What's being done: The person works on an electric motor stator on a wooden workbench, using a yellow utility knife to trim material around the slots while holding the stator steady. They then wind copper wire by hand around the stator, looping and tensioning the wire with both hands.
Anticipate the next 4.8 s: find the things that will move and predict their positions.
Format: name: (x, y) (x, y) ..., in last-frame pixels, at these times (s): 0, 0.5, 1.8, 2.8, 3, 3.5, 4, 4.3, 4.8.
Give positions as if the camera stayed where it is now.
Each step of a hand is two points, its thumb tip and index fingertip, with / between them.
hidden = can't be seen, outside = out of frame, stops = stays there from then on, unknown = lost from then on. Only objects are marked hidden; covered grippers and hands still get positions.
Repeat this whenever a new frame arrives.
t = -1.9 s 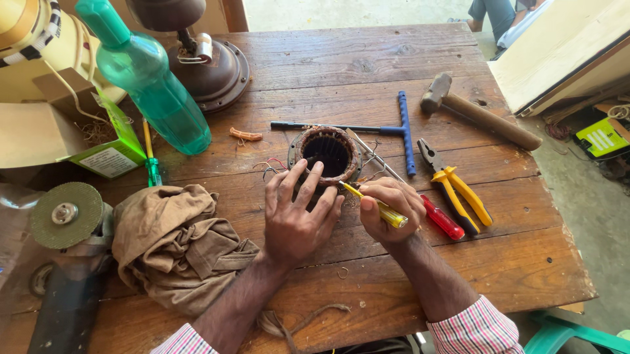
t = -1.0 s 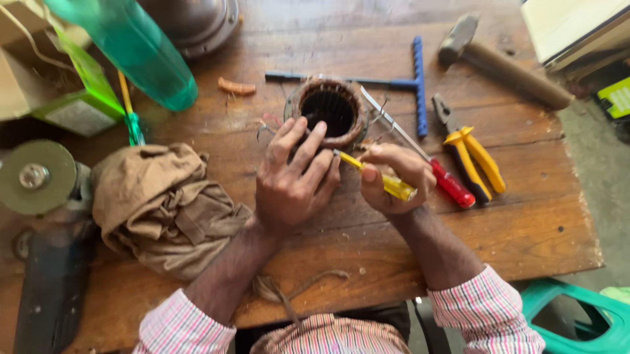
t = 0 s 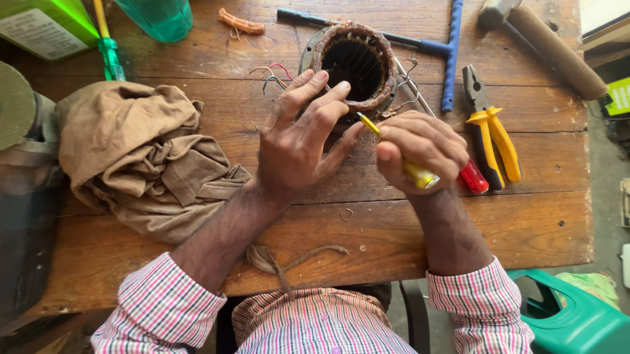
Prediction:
yellow-handled screwdriver: (398, 152) (412, 102) (423, 125) (413, 128) (411, 138) (406, 145) (406, 146) (405, 144) (411, 136)
left hand: (361, 126)/(344, 103) (358, 125)/(344, 103) (365, 124)/(346, 102) (351, 117)/(346, 105) (352, 121)/(348, 110) (352, 127)/(351, 116) (356, 126)/(353, 109) (360, 125)/(354, 106) (355, 130)/(352, 117)
right hand: (379, 141)/(388, 131) (405, 78)/(387, 102) (398, 110)/(386, 114) (397, 98)/(391, 105) (393, 108)/(391, 113) (390, 116)/(389, 118) (387, 118)/(387, 117) (387, 117)/(386, 118) (402, 116)/(410, 121)

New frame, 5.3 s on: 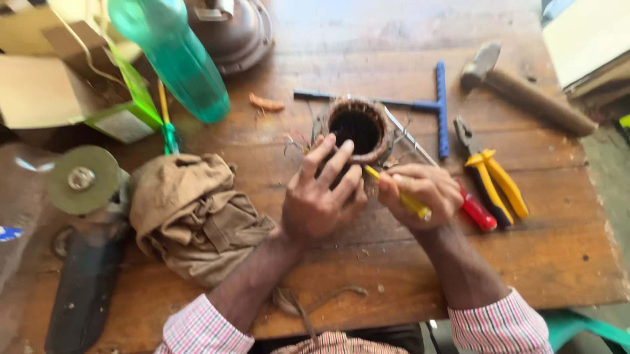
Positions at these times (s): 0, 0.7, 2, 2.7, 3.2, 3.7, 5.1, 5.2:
yellow-handled screwdriver: (399, 194) (395, 188) (402, 165) (414, 167) (412, 171) (407, 173) stops
right hand: (381, 176)/(398, 183) (368, 182)/(375, 175) (373, 145)/(378, 158) (395, 142)/(393, 158) (393, 146)/(395, 164) (385, 149)/(390, 170) (378, 154)/(386, 172) (378, 154)/(386, 173)

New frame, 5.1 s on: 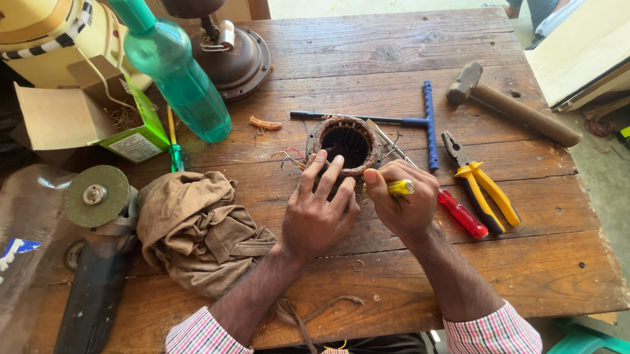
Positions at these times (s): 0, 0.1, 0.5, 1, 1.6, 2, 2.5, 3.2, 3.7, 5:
yellow-handled screwdriver: (393, 187) (393, 187) (393, 187) (391, 187) (391, 194) (392, 197) (394, 201) (382, 208) stops
left hand: (351, 192)/(349, 178) (352, 192)/(348, 178) (353, 190)/(346, 177) (354, 189)/(348, 175) (354, 190)/(348, 173) (356, 189)/(346, 175) (354, 187)/(340, 175) (354, 187)/(337, 174) (351, 185)/(338, 171) (350, 183)/(340, 163)
right hand: (367, 168)/(376, 184) (367, 168)/(377, 185) (367, 168)/(377, 184) (366, 169)/(376, 183) (370, 175)/(371, 178) (374, 180)/(375, 182) (384, 177)/(382, 185) (360, 192)/(362, 187) (357, 196)/(360, 188) (354, 207)/(350, 190)

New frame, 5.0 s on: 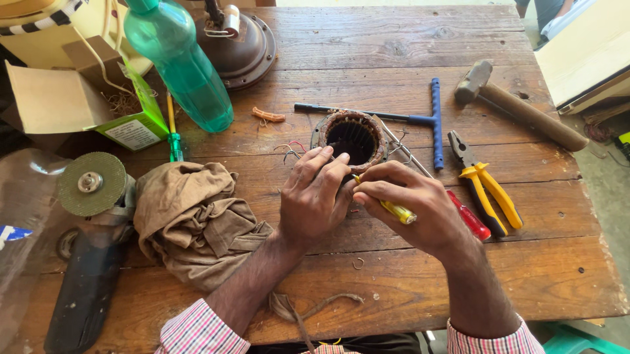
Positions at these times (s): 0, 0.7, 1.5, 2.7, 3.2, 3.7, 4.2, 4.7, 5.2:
yellow-handled screwdriver: (386, 202) (388, 199) (394, 162) (410, 178) (398, 198) (404, 189) (399, 208) (393, 210) (404, 185)
left hand: (355, 179)/(346, 159) (355, 179)/(344, 163) (358, 178)/(345, 166) (362, 185)/(337, 163) stops
right hand: (358, 205)/(355, 187) (360, 198)/(358, 182) (385, 144)/(369, 164) (396, 154)/(403, 174) (368, 187)/(377, 183) (379, 181)/(386, 176) (383, 202)/(388, 188) (376, 211)/(373, 193) (376, 173)/(377, 173)

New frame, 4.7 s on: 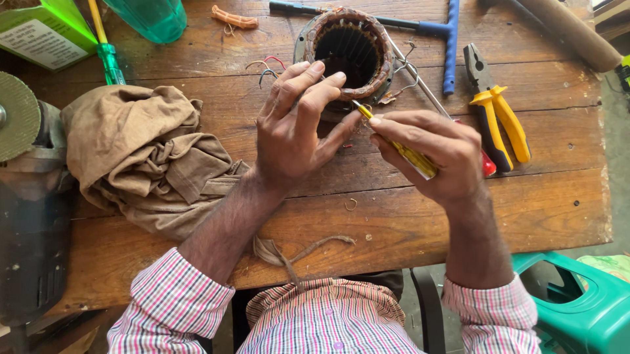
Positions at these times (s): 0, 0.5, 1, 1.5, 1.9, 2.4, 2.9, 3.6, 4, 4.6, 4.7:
yellow-handled screwdriver: (396, 141) (411, 110) (404, 132) (409, 123) (407, 122) (403, 118) (435, 140) (435, 193) (378, 141) (390, 129) (383, 131)
left hand: (359, 113)/(333, 85) (360, 111)/(333, 79) (354, 111)/(332, 83) (353, 110)/(333, 91) (353, 111)/(334, 93) (354, 110)/(332, 83) (351, 108)/(335, 87) (335, 98)/(322, 87) (337, 94)/(323, 86) (323, 101)/(316, 92) (320, 106)/(313, 93)
right hand: (374, 142)/(373, 120) (376, 95)/(378, 94) (382, 126)/(385, 111) (390, 116)/(385, 101) (395, 112)/(387, 104) (400, 111)/(389, 103) (411, 135)/(402, 130) (413, 219)/(430, 214) (362, 204)/(366, 187) (372, 124)/(388, 111) (366, 131)/(381, 117)

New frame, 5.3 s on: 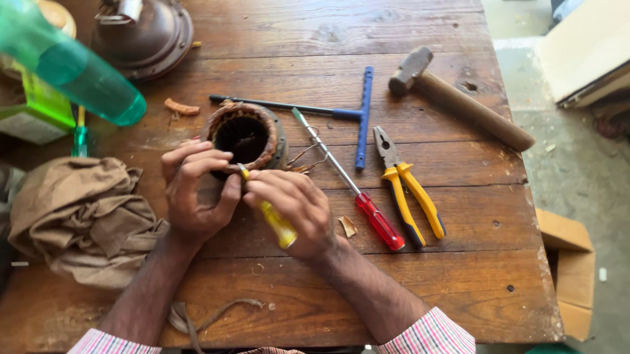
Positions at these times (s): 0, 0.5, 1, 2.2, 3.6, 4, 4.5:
yellow-handled screwdriver: (268, 206) (284, 199) (292, 201) (290, 194) (279, 209) (293, 199) (305, 182)
left hand: (233, 171)/(223, 165) (239, 171)/(226, 160) (250, 177)/(213, 148) (250, 179)/(219, 149) (247, 172)/(223, 149) stops
right hand: (250, 199)/(255, 183) (267, 191)/(304, 181) (284, 203)/(311, 200) (278, 190)/(306, 187) (264, 210)/(271, 196) (278, 198)/(276, 187) (298, 193)/(289, 176)

